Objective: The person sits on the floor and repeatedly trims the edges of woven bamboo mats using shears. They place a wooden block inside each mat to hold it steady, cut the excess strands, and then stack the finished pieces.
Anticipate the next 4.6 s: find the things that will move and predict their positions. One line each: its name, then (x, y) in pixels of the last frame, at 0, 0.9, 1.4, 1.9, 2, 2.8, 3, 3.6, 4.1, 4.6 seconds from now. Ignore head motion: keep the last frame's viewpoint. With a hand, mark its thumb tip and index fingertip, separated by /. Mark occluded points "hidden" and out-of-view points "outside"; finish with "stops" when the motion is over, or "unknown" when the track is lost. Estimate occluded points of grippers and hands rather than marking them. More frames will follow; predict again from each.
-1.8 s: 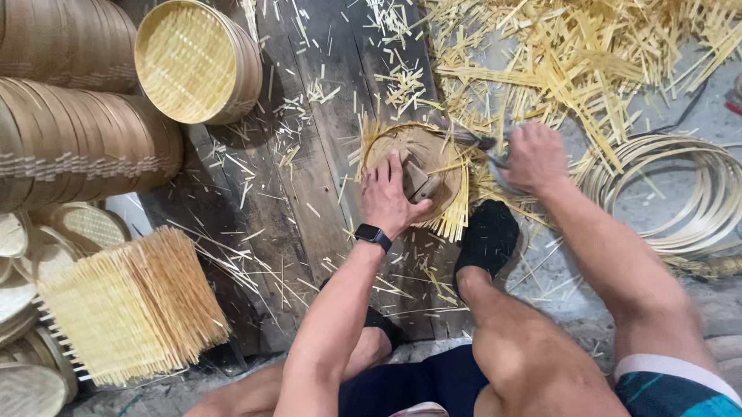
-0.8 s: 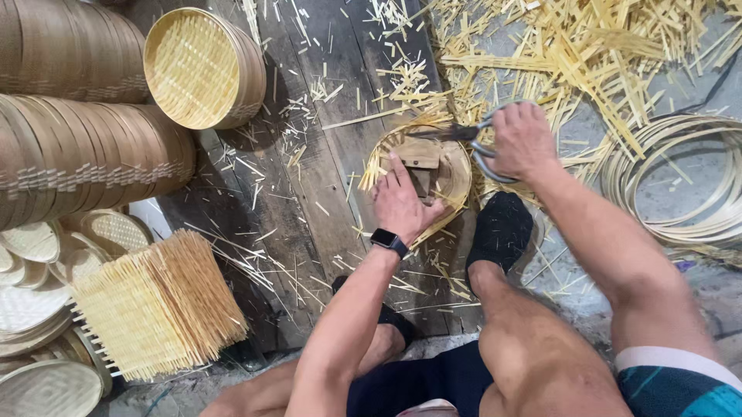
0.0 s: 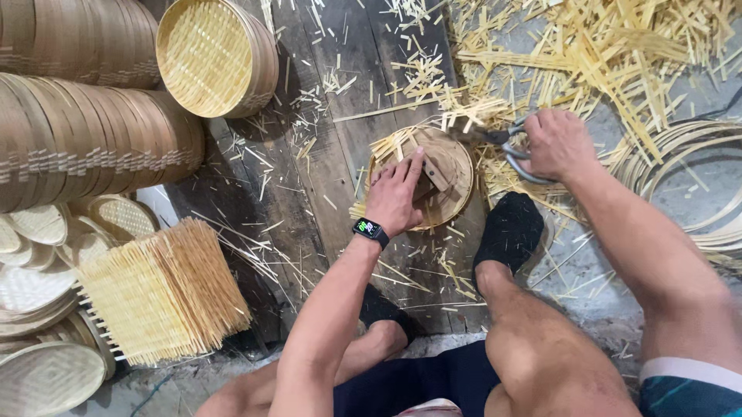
large metal shears: (499, 137) (486, 144) (485, 143) (476, 140) (470, 139) (490, 136) (471, 141) (467, 147) (560, 100) (561, 100)
round woven bamboo tray: (422, 176) (415, 179) (416, 183) (411, 178) (414, 177) (418, 181) (423, 185) (419, 188) (423, 184) (434, 190)
left hand: (415, 213)/(418, 147) (431, 204)/(394, 151) (423, 215)/(416, 154) (433, 199)/(375, 160) (432, 198)/(382, 154) (415, 214)/(407, 154) (408, 214)/(425, 159) (414, 209)/(441, 174) (402, 156)/(397, 129) (436, 149)/(431, 142)
right hand: (509, 151)/(537, 130) (507, 146)/(521, 136) (510, 148)/(528, 140) (501, 142)/(515, 131) (489, 151)/(510, 134) (510, 147)/(531, 137) (495, 148)/(513, 133) (484, 159)/(512, 138) (549, 138)/(582, 110) (475, 175)/(480, 174)

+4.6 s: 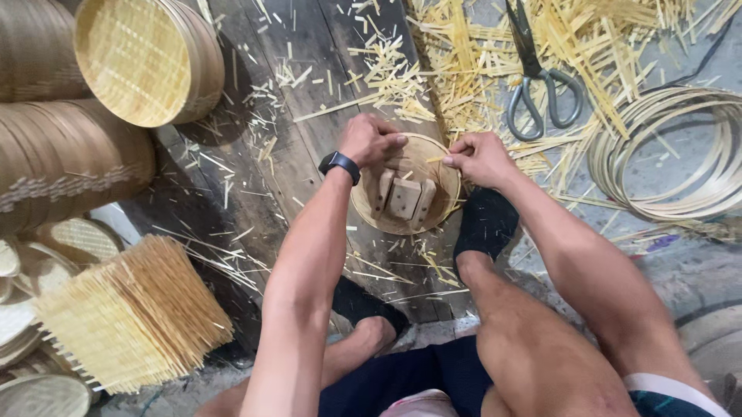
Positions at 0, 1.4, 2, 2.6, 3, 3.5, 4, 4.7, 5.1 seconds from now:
round wooden block with handle: (405, 185) (389, 185) (377, 180) (402, 173) (405, 183) (473, 148) (460, 150) (359, 159) (359, 159)
round woven bamboo tray: (405, 183) (388, 185) (375, 181) (391, 166) (366, 163) (346, 164) outside hidden hidden
left hand: (403, 138)/(398, 130) (367, 219)/(375, 222) (356, 210)/(352, 195) (379, 181)/(379, 164) (321, 155)/(332, 153) (308, 186)/(319, 187) (327, 110)/(334, 108) (238, 193)/(226, 182) (152, 304)/(127, 320)
right hand: (446, 160)/(453, 158) (439, 194)/(445, 186) (444, 179)/(463, 154) (417, 177)/(408, 163) (435, 186)/(420, 171) (533, 151)/(494, 131) (508, 167)/(494, 130) (431, 165)/(429, 171) (453, 157)/(448, 159)

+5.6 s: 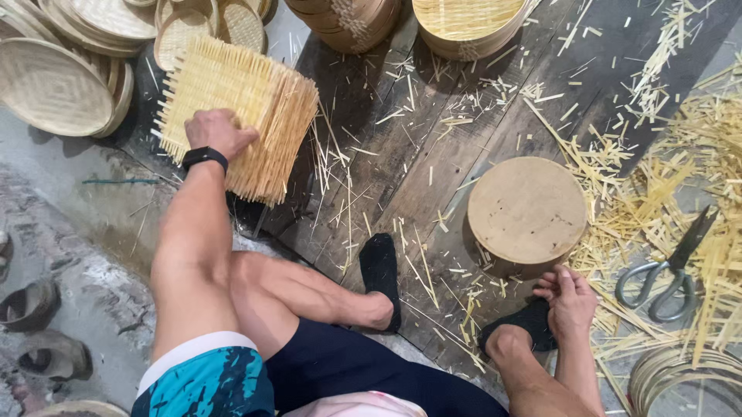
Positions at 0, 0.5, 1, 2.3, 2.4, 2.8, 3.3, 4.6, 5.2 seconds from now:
square woven bamboo mat: (215, 107) (260, 29) (541, 213) (565, 225) stops
thin bamboo hoop: hidden hidden hidden hidden outside outside (654, 409) (656, 308) (585, 300)
left hand: (247, 131)/(233, 127) (225, 82)/(225, 86) (494, 266)/(502, 254) (454, 164)/(448, 156) (449, 162)/(444, 154) (549, 199)/(553, 181) (592, 295)/(579, 327) (566, 217)/(583, 257) (548, 203)/(533, 225)
right hand: (563, 272)/(557, 268) (568, 270)/(560, 265) (568, 249)/(573, 244) outside outside outside outside outside outside/(682, 322)

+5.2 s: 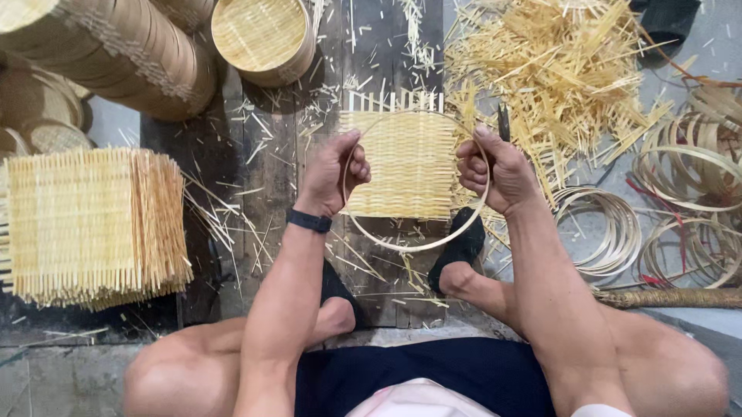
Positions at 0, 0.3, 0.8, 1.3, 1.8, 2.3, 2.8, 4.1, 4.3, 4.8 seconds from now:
thin bamboo hoop: (415, 180) (414, 189) (387, 154) (381, 160) (377, 155) (383, 161) (386, 173) (389, 167) stops
left hand: (351, 131)/(353, 151) (356, 140)/(350, 159) (325, 132)/(332, 145) (336, 159)/(332, 146) (332, 151)/(329, 151) (338, 159)/(333, 160) (337, 165)/(335, 164) (373, 125)/(370, 128) (372, 123)/(370, 125) (374, 120)/(370, 121)
right hand: (483, 128)/(465, 154) (469, 130)/(470, 160) (443, 149)/(441, 143) (425, 158)/(433, 162) (420, 154)/(424, 150) (426, 158)/(433, 153) (430, 168)/(435, 163) (364, 220)/(363, 185) (368, 220)/(367, 187) (361, 215)/(359, 180)

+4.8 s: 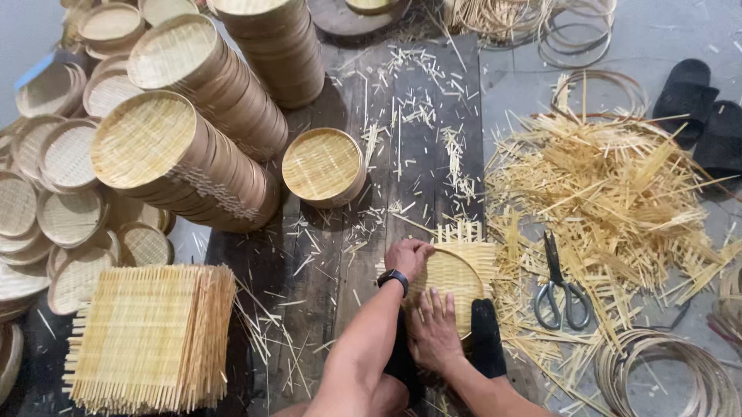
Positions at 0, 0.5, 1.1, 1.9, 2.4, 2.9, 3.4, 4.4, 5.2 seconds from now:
square woven bamboo mat: (446, 284) (437, 293) (431, 302) (434, 304) (430, 300) (427, 299) (434, 300) (434, 295) (448, 295)
thin bamboo hoop: (443, 293) (438, 300) (431, 305) (435, 305) (431, 302) (427, 300) (435, 300) (434, 295) (449, 294)
left hand: (432, 248)/(428, 247) (428, 249)/(427, 250) (429, 249)/(420, 255) (398, 279)/(386, 274) (393, 273)/(389, 283) (381, 286)/(377, 287) (393, 287)/(392, 292) (447, 347)/(450, 336) (361, 277)/(359, 274)
right hand: (412, 340)/(413, 303) (440, 271)/(442, 255) (456, 258)/(459, 273) (400, 260)/(409, 258) (393, 259)/(408, 257) (381, 275)/(393, 264) (378, 278)/(397, 269) (488, 326)/(495, 302) (434, 313)/(438, 268)

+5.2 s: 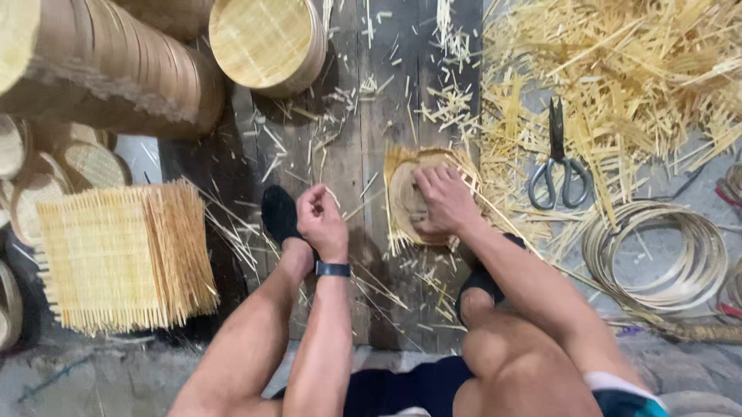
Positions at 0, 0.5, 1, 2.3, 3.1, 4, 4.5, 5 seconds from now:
large metal shears: (558, 156) (558, 165) (556, 198) (497, 213) (492, 188) (486, 194) (502, 191) (496, 189)
round wooden block with handle: (424, 197) (434, 191) (426, 196) (431, 203) (439, 208) (431, 214) (437, 209) (436, 206)
square woven bamboo mat: (429, 197) (436, 195) (426, 196) (431, 204) (435, 208) (429, 213) (436, 206) (434, 202)
thin bamboo hoop: (430, 196) (436, 194) (427, 197) (431, 203) (438, 207) (431, 214) (438, 208) (436, 206)
left hand: (325, 192)/(323, 187) (441, 234)/(446, 179) (439, 225)/(425, 174) (459, 202)/(407, 197) (456, 218)/(419, 193) (438, 244)/(434, 187) (441, 224)/(433, 179) (456, 220)/(428, 181)
right hand: (414, 217)/(418, 167) (544, 205)/(577, 187) (531, 227)/(543, 228) (497, 232)/(517, 225) (494, 204)/(518, 193) (499, 204)/(514, 199) (512, 206)/(523, 198) (518, 207)/(527, 195)

